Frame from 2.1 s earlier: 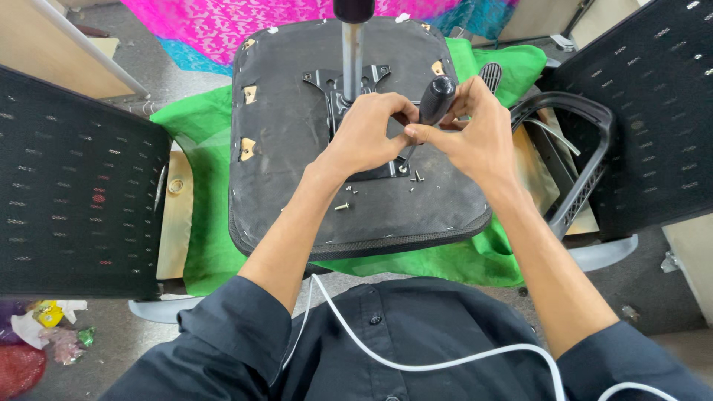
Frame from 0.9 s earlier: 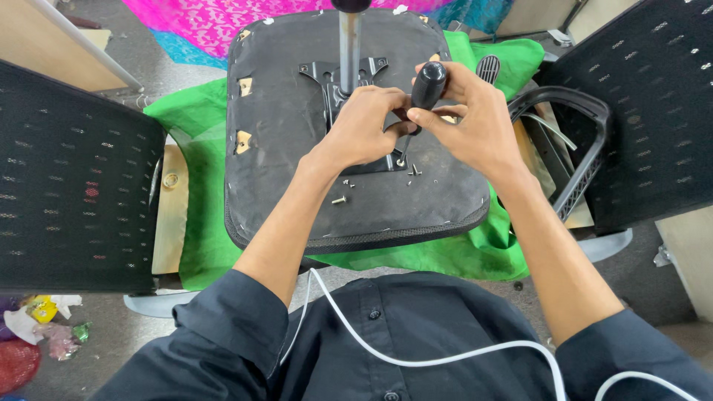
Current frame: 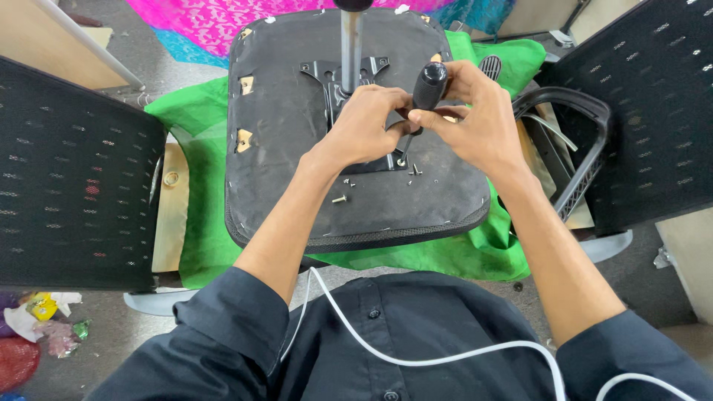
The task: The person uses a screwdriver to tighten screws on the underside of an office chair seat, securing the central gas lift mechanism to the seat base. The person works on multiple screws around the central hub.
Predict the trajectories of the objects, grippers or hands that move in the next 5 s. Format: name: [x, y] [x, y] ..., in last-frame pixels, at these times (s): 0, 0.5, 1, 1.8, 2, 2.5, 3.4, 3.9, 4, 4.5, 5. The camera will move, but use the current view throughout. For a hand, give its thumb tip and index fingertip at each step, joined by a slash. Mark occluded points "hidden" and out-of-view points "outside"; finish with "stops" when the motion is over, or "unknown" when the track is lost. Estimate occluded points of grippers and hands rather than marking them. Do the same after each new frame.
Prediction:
black-handled screwdriver: [420, 110] [422, 109] [419, 116] [422, 113] [420, 108] [425, 109] [416, 115] [418, 112] [419, 112] [422, 112] [430, 122]
left hand: [406, 127]/[412, 120] [409, 130]/[412, 114] [415, 140]/[412, 115] [387, 125]/[379, 89] [387, 124]/[374, 90] [388, 132]/[370, 94] stops
right hand: [414, 115]/[435, 72] [403, 119]/[440, 82] [427, 123]/[427, 92] [421, 97]/[450, 108] [416, 110]/[403, 82] [428, 111]/[453, 103] [423, 123]/[418, 107] [414, 109]/[450, 107] [415, 110]/[448, 108] [429, 119]/[421, 102] [442, 129]/[424, 119]

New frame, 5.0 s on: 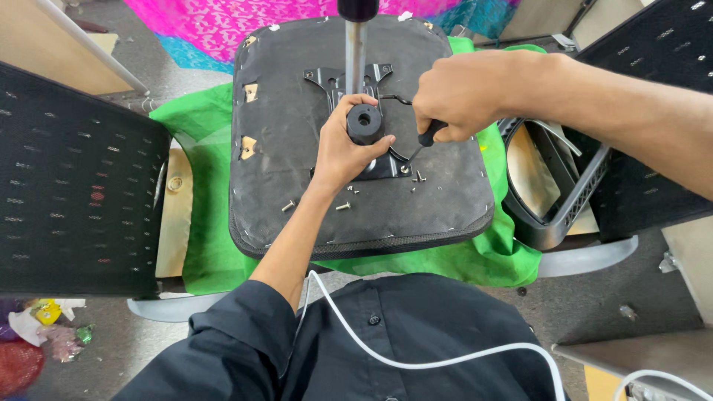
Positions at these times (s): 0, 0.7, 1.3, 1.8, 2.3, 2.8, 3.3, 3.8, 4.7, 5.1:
black-handled screwdriver: [431, 131] [430, 127] [436, 128] [419, 126] [436, 120] [433, 117] [432, 123] [431, 124] [433, 122] [426, 124]
right hand: [443, 139]/[425, 128] [433, 133]/[450, 130] [467, 122]/[427, 123] [426, 126]/[429, 124] [437, 114]/[443, 108] [447, 124]/[431, 109] [436, 119]/[442, 109] [428, 114]/[433, 103] [446, 126]/[432, 102] [427, 120]/[438, 112]

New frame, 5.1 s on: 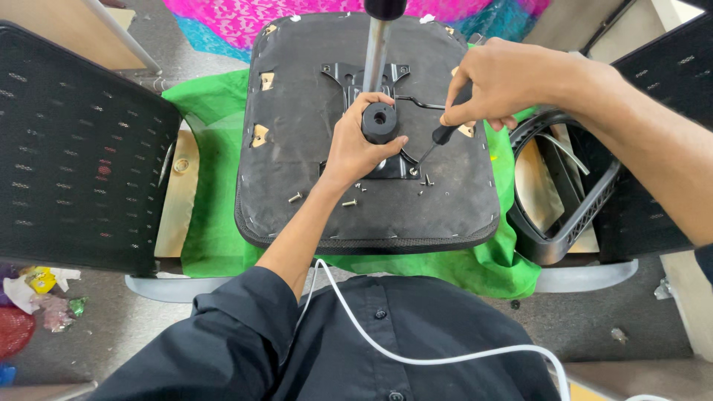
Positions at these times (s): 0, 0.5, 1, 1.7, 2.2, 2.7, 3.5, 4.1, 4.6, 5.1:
black-handled screwdriver: [447, 127] [453, 125] [450, 127] [454, 128] [452, 126] [455, 130] [453, 128] [461, 131] [456, 125] [456, 124]
right hand: [449, 123]/[459, 116] [454, 120]/[453, 96] [457, 133]/[444, 109] [463, 120]/[472, 114] [464, 131]/[453, 108] [456, 117]/[467, 110] [465, 134]/[463, 113] [467, 125]/[480, 122] [471, 131]/[460, 112] [457, 115]/[469, 118]

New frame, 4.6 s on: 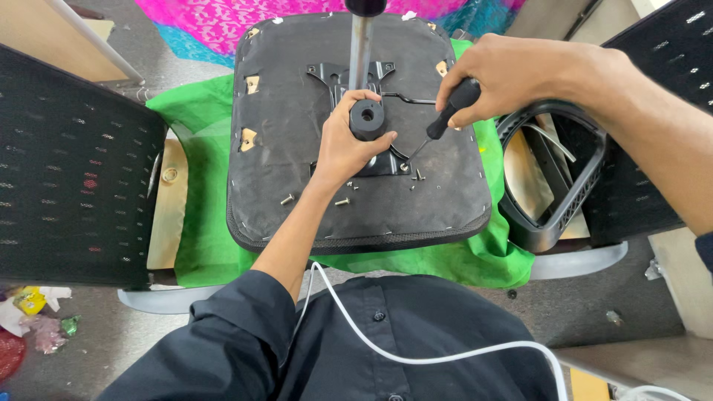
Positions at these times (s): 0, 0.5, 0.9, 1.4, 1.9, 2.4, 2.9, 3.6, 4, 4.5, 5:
right hand: [456, 126]/[445, 108] [442, 111]/[454, 114] [439, 113]/[433, 84] [447, 128]/[441, 112] [443, 116]/[448, 117] [451, 130]/[433, 116] [444, 122]/[458, 123] [438, 131]/[433, 113] [437, 117]/[456, 119] [455, 133]/[435, 122] [450, 134]/[443, 123]

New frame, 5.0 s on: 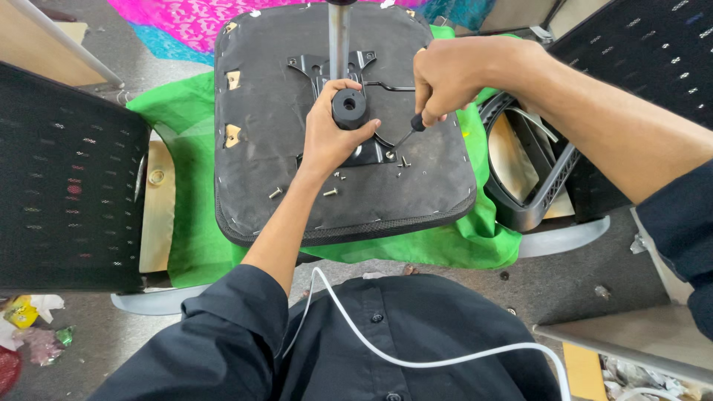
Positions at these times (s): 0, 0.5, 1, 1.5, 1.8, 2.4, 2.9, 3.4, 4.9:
black-handled screwdriver: [423, 117] [430, 113] [435, 112] [378, 170] [331, 186] [291, 201] [281, 185] [282, 173] [289, 150]
silver screw: [330, 192] [330, 192] [330, 192] [330, 192] [330, 192] [330, 205] [372, 134] [417, 59] hidden
left hand: [376, 125]/[357, 92] [377, 125]/[356, 91] [370, 135]/[348, 89] [319, 160]/[318, 151] [274, 157]/[284, 152] [263, 141]/[277, 141] [249, 118]/[265, 120] [276, 100]/[293, 115] [318, 72]/[307, 98]
right hand: [434, 121]/[427, 111] [439, 119]/[439, 109] [448, 122]/[443, 101] [391, 171]/[386, 167] [367, 169]/[354, 173] [337, 212]/[332, 199] [343, 213]/[343, 206] [420, 61]/[416, 58] [393, 53]/[391, 52]

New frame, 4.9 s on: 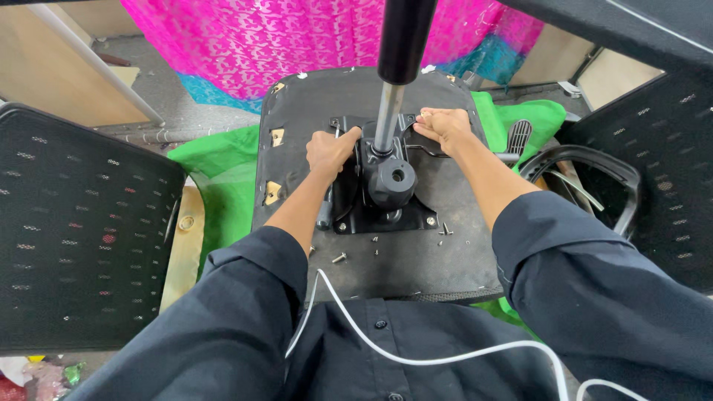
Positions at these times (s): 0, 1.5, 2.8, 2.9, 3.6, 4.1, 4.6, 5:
left hand: [358, 132]/[345, 154] [362, 136]/[291, 130] stops
right hand: [424, 112]/[422, 112] [455, 103]/[458, 96] [416, 115]/[413, 115] [413, 114]/[413, 115] [410, 113]/[406, 115] [411, 112]/[408, 109] [409, 119]/[408, 113] [406, 121]/[410, 107]

